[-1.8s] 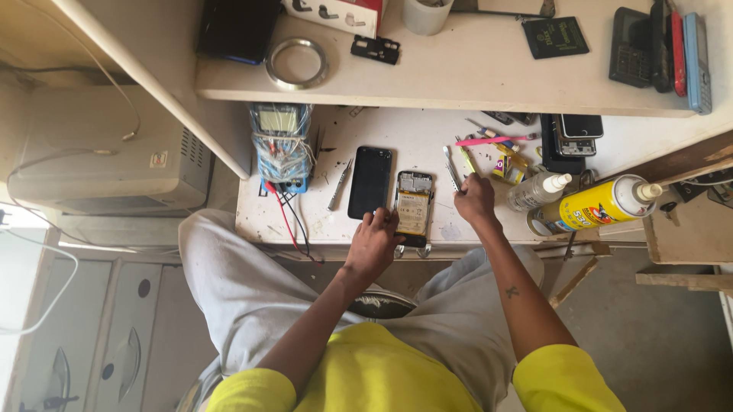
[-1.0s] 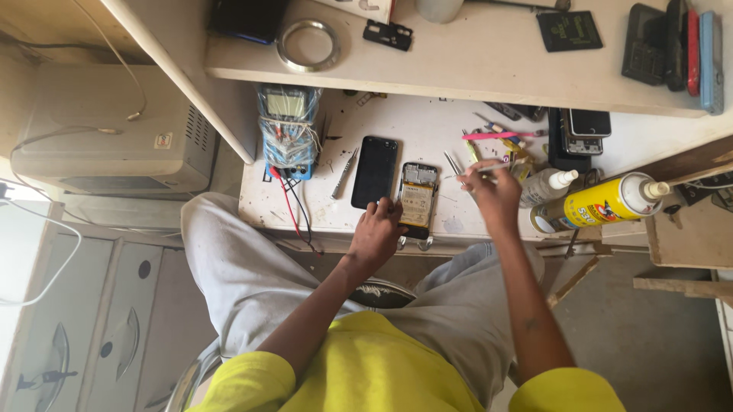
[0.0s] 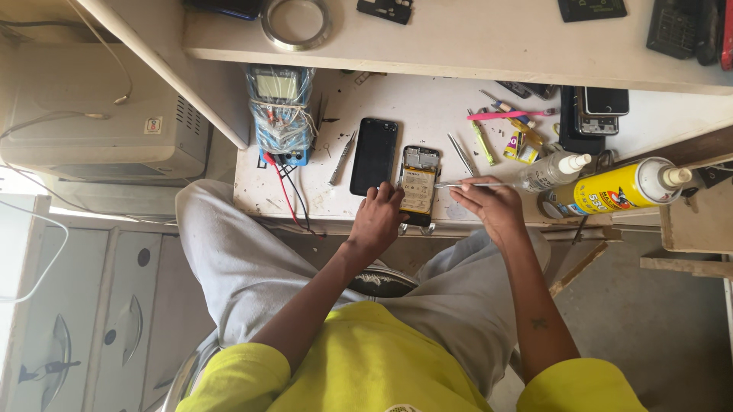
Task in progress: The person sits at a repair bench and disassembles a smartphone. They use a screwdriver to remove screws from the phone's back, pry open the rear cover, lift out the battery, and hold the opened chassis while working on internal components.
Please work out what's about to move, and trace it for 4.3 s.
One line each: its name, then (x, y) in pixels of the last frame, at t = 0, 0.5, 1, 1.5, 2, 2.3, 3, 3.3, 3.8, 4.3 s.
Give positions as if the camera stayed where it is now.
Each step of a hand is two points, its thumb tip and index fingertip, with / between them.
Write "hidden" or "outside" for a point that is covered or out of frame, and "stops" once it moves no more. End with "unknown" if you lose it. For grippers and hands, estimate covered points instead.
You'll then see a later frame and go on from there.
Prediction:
thin metal pry tool: (470, 185) (467, 193) (464, 201) (469, 199) (462, 184) (462, 188) (475, 202) (474, 207) (475, 214) (470, 213)
left hand: (405, 217)/(401, 195) (404, 219)/(401, 195) (429, 221)/(401, 190) (426, 223)/(401, 190) (421, 224)/(400, 192) stops
right hand: (467, 188)/(466, 185) (467, 195)/(465, 192) (465, 203)/(464, 200) (466, 200)/(463, 198) (451, 181)/(452, 184) (448, 182)/(453, 189) (459, 194)/(459, 202) (461, 197)/(462, 205) (460, 203)/(460, 208) (457, 204)/(456, 209)

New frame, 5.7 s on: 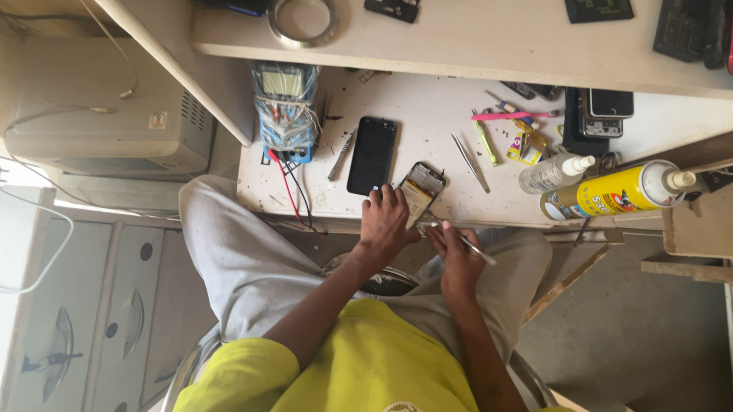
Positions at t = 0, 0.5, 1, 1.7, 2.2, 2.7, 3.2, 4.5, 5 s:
flat phone battery: (413, 201) (414, 202) (413, 202) (413, 202) (415, 200) (413, 195) (412, 204) (391, 185) (381, 186)
thin metal pry tool: (466, 240) (461, 230) (454, 232) (454, 230) (458, 225) (456, 218) (455, 227) stops
left hand: (415, 240)/(394, 202) (415, 239)/(395, 199) (414, 236)/(394, 198) (421, 231)/(393, 197) (428, 227)/(394, 195) (423, 214)/(404, 218) (406, 199)/(396, 202) (392, 183)/(381, 191) (373, 186)/(375, 185)
right hand: (448, 226)/(450, 233) (454, 219)/(451, 218) (445, 215)/(442, 212) (441, 213)/(437, 214) (440, 213)/(438, 216) (435, 208)/(432, 211) stops

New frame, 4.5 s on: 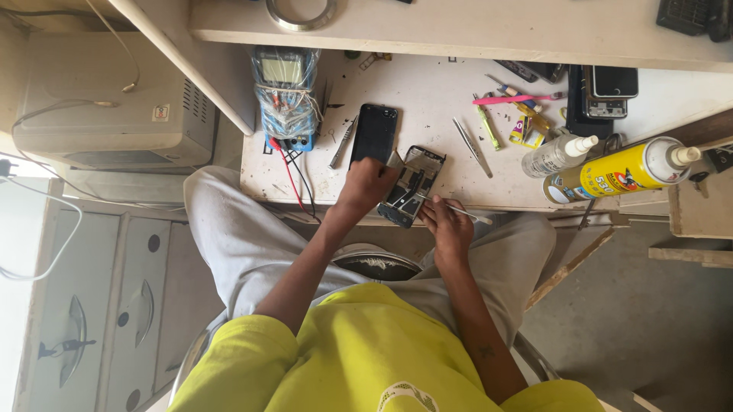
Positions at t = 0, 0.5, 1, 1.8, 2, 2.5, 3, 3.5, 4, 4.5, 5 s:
opened smartphone chassis: (411, 187) (412, 187) (411, 186) (413, 185) (414, 186) (420, 169) (425, 152) (428, 155) (426, 150) (405, 156) (407, 155)
flat phone battery: (393, 172) (383, 173) (367, 150) stops
thin metal pry tool: (455, 208) (454, 209) (454, 210) (489, 195) (459, 186) (457, 168) stops
left hand: (394, 169)/(384, 178) (375, 173)/(377, 172) (359, 161)/(364, 155) (392, 228)/(393, 219) (393, 218)/(380, 218) (397, 204)/(393, 206) (402, 198)/(398, 201) (403, 202)/(399, 206) (401, 196)/(396, 201) (414, 201)/(400, 188) (416, 204)/(400, 186)
right hand: (438, 199)/(434, 201) (438, 200)/(434, 200) (439, 200)/(436, 201) (477, 187)/(480, 179) (457, 192)/(457, 174) (449, 198)/(448, 194) (430, 202)/(428, 187) (434, 198)/(431, 191) (439, 198)/(431, 187) (435, 204)/(421, 190) (435, 203)/(422, 194)

